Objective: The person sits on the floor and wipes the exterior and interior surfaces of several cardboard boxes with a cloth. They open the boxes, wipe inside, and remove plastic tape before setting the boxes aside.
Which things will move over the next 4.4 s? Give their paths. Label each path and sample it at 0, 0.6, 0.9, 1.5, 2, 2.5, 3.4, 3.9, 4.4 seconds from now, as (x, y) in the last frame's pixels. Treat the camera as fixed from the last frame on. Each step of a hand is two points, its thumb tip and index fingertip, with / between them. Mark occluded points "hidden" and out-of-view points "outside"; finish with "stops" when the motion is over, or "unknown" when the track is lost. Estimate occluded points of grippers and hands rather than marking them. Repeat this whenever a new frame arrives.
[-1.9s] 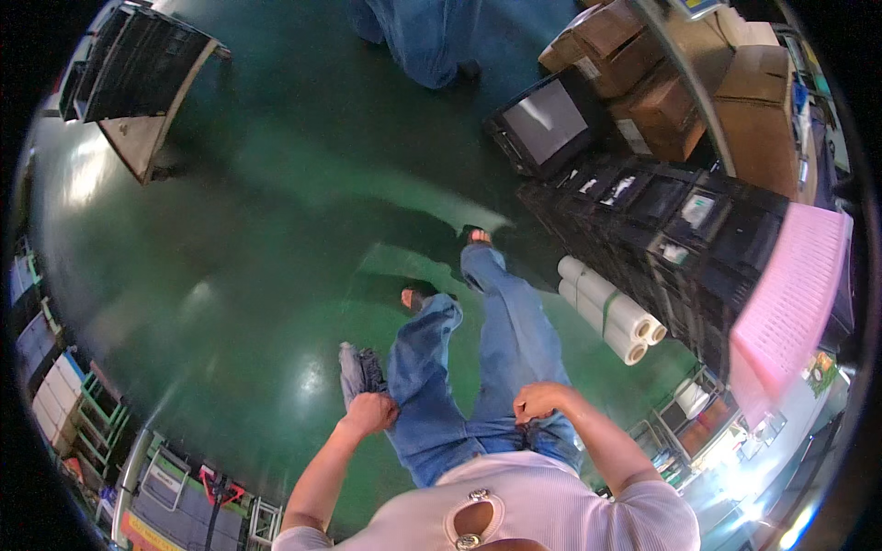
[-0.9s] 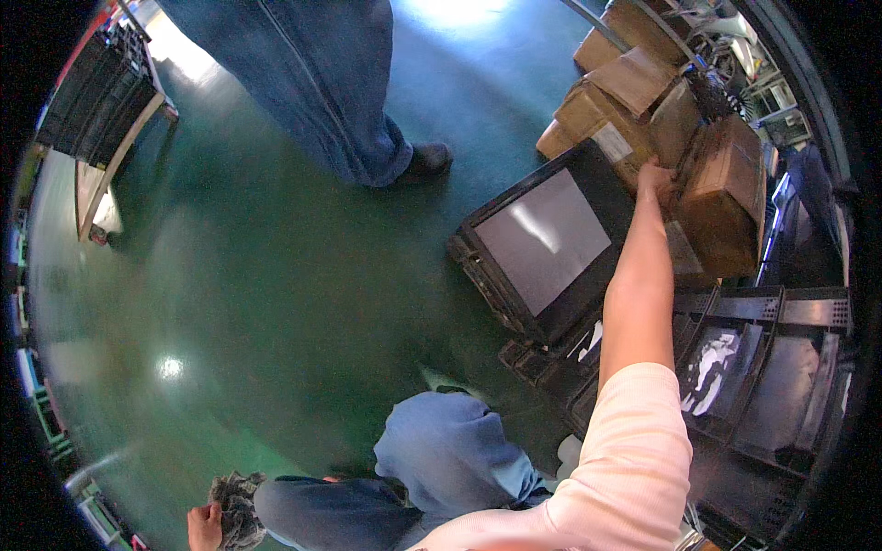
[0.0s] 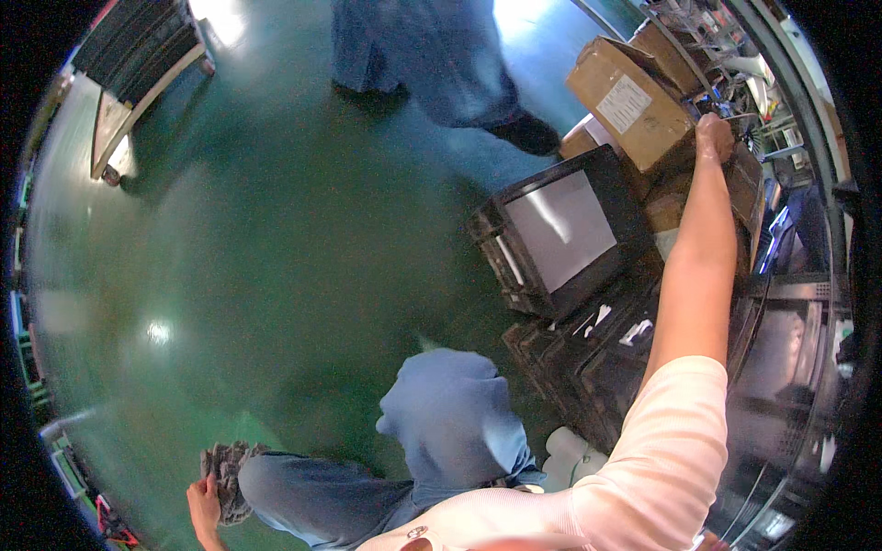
gray striped cloth: (229, 478) (232, 479) (221, 473) (237, 496) (215, 495) (245, 533) (217, 499) (213, 493) (201, 510)
brown cardboard box with white label: (637, 105) (609, 110) (475, 248) (177, 422) (239, 474) stops
black plastic bin with white liner: (558, 231) (558, 231) (558, 231) (558, 231) (558, 231) (538, 330) (548, 415) (570, 425) (548, 488)
left hand: (206, 475)/(207, 488) (213, 464)/(216, 474) (208, 475)/(213, 483) (215, 484)/(225, 493) (195, 497)/(200, 508) (212, 530)/(204, 528) (189, 496)/(161, 488) (190, 477)/(165, 465) (155, 494)/(170, 478)
right hand: (711, 112)/(712, 125) (760, 53)/(771, 75) unknown

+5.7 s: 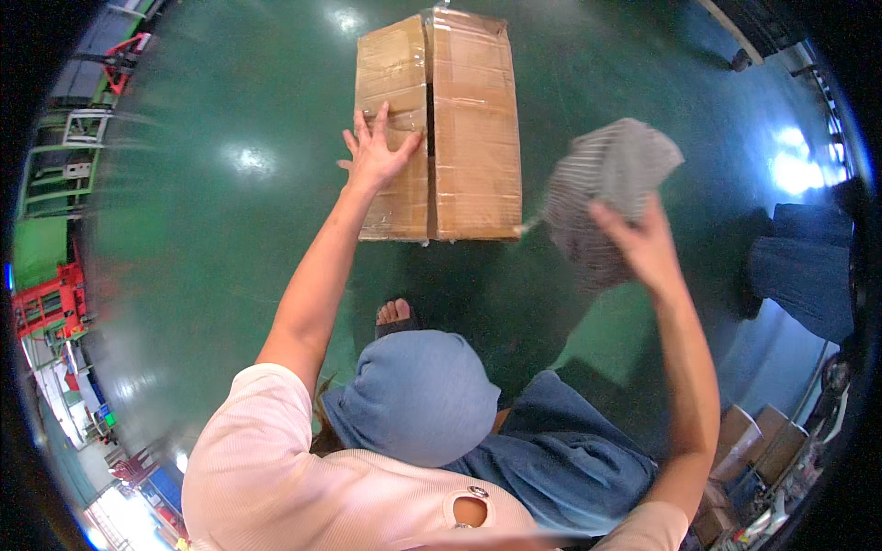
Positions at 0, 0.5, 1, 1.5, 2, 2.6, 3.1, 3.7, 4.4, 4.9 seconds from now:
gray striped cloth: (606, 193) (475, 79) (508, 80) (512, 85) (442, 172) (369, 150) (383, 134) (416, 118) (371, 149) (379, 159)
left hand: (418, 141)/(382, 105) (419, 157)/(407, 116) (417, 162)/(411, 120) (419, 162)/(410, 121) (379, 183)/(351, 137) (388, 204)/(355, 155) (392, 202)/(360, 157) (394, 199)/(359, 151) (345, 171)/(355, 157) (355, 167)/(362, 147)
right hand: (593, 208)/(606, 177) (467, 90)/(467, 72) (486, 44)/(487, 35) (507, 67)/(500, 50) (430, 193)/(423, 172) (367, 159)/(359, 149) (386, 139)/(383, 126) (421, 96)/(431, 85) (379, 154)/(376, 143) (381, 161)/(382, 143)

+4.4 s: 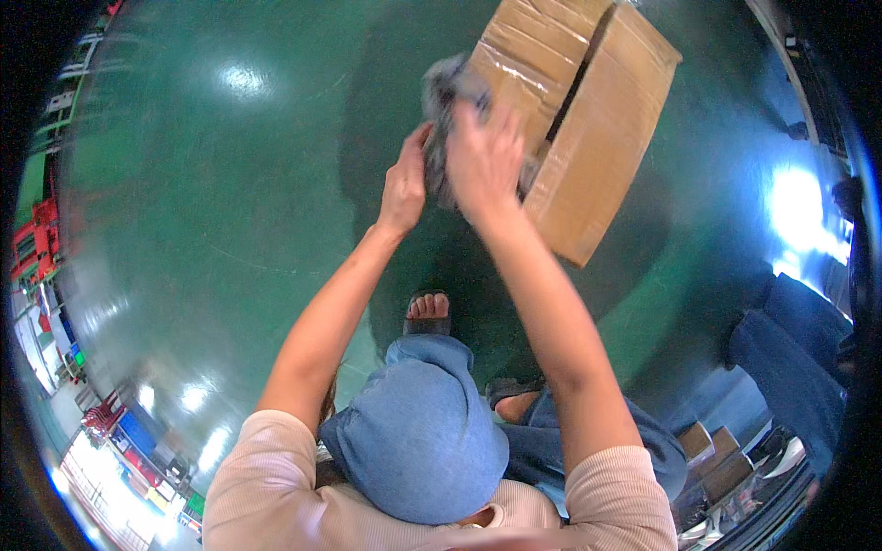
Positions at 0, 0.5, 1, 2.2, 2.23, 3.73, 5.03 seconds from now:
gray striped cloth: (455, 121) (467, 140) (654, 223) (610, 192) (608, 212) (480, 160) (620, 234)
brown cardboard box with white label: (558, 127) (559, 123) (557, 124) (556, 102) (555, 104) (562, 162) (569, 168)
left hand: (414, 143)/(421, 122) (429, 140)/(436, 113) (540, 207)/(571, 172) (556, 243)/(566, 175) (565, 246)/(573, 179) (418, 97)/(371, 75) (443, 150)/(427, 120)
right hand: (463, 131)/(463, 116) (469, 143)/(475, 121) (630, 231)/(650, 216) (618, 188)/(627, 161) (615, 214)/(623, 185) (460, 189)/(470, 159) (593, 247)/(609, 231)

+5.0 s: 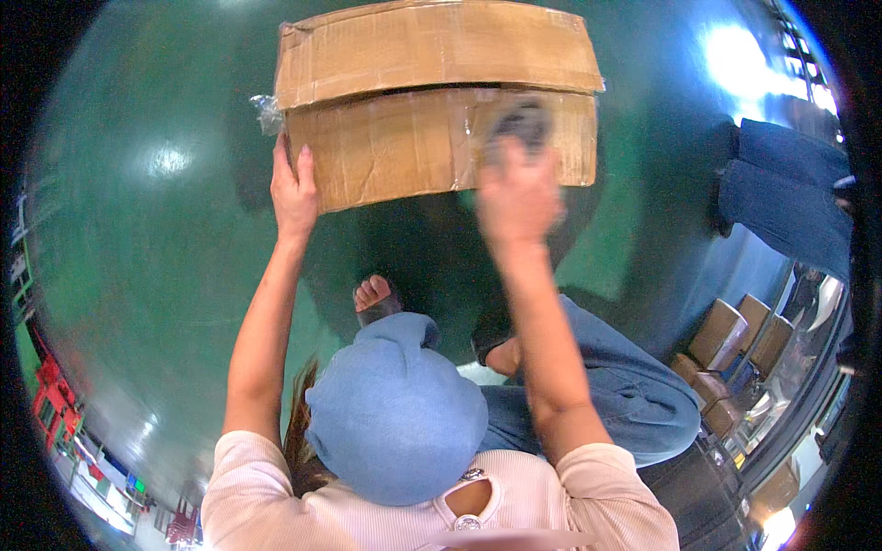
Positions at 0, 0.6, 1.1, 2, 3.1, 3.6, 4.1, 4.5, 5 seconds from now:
gray striped cloth: (520, 141) (570, 170) (478, 122) (636, 169) (585, 210) (487, 226) (583, 133) (570, 163) (555, 149)
brown cardboard box with white label: (438, 102) (439, 103) (449, 103) (453, 100) (467, 101) (438, 163) (433, 159) (440, 151) (427, 137)
left hand: (304, 149)/(285, 129) (302, 150)/(283, 128) (310, 136)/(292, 114) (390, 73)/(396, 16) (461, 208)/(486, 182) (408, 334)/(442, 309) (488, 198)/(485, 179) (491, 188)/(495, 156) (479, 213)/(493, 155)
right hand: (496, 167)/(506, 143) (557, 160)/(571, 144) (458, 149)/(468, 130) (646, 150)/(667, 141) (602, 215)/(592, 162) (502, 251)/(486, 231) (582, 159)/(593, 126) (569, 153)/(589, 130) (552, 132)/(573, 111)

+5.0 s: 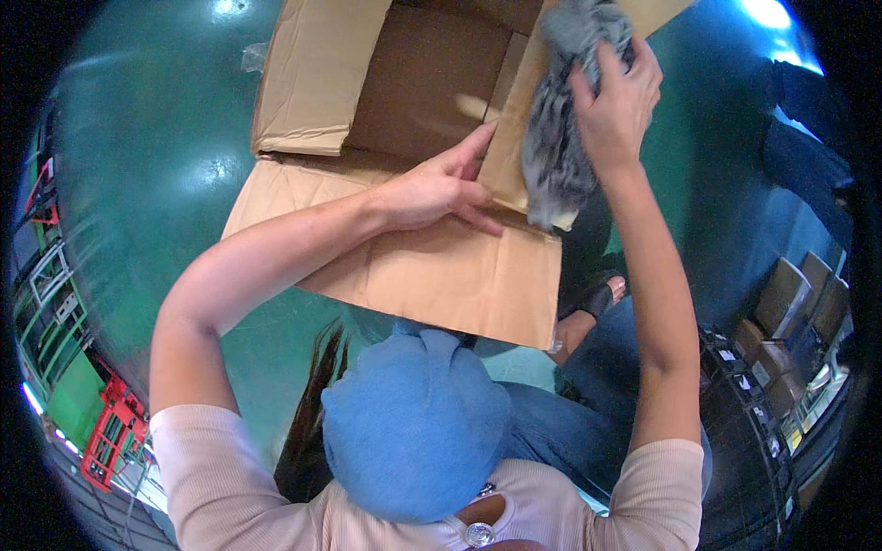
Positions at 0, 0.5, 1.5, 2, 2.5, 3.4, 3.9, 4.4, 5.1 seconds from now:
gray striped cloth: (568, 110) (553, 70) (278, 198) (387, 69) (557, 181) (591, 199) (380, 65) (383, 68) (495, 99)
brown cardboard box with white label: (420, 124) (417, 115) (390, 147) (353, 180) (405, 158) (428, 160) (423, 155) (419, 156) (432, 165)
left hand: (489, 198)/(502, 128) (473, 167)/(486, 129) (324, 198)/(315, 173) (316, 222)/(271, 166) (281, 171)/(231, 127) (269, 148)/(212, 113) (280, 154)/(242, 121) (278, 163)/(246, 124) (270, 153)/(246, 124)
right hand: (561, 91)/(579, 62) (560, 27)/(576, 9) (292, 185)/(260, 183) (360, 39)/(354, 17) (534, 164)/(513, 137) (578, 173)/(542, 138) (350, 95)/(347, 69) (367, 92)/(355, 69) (502, 90)/(503, 72)

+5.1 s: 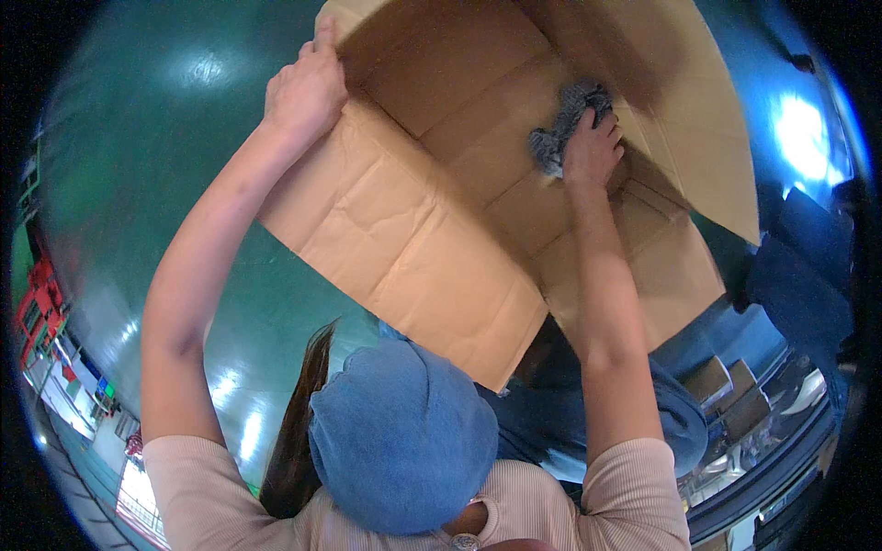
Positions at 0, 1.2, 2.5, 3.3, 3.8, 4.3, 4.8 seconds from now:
gray striped cloth: (568, 127) (578, 74) (565, 49) (577, 98) (479, 133) (466, 240) (613, 217)
brown cardboard box with white label: (503, 165) (477, 120) (571, 166) (572, 180) (571, 185) (575, 198) (579, 193)
left hand: (334, 65)/(322, 19) outside (486, 91)/(535, 22) (514, 68)/(513, 11) (518, 46)/(510, 2) (525, 69)/(523, 8) (523, 93)/(541, 20)
right hand: (580, 124)/(588, 108) (593, 48)/(603, 31) (559, 42)/(569, 32) (592, 79)/(609, 69) (469, 141)/(482, 99) (450, 173)/(471, 143) (602, 239)/(606, 222)

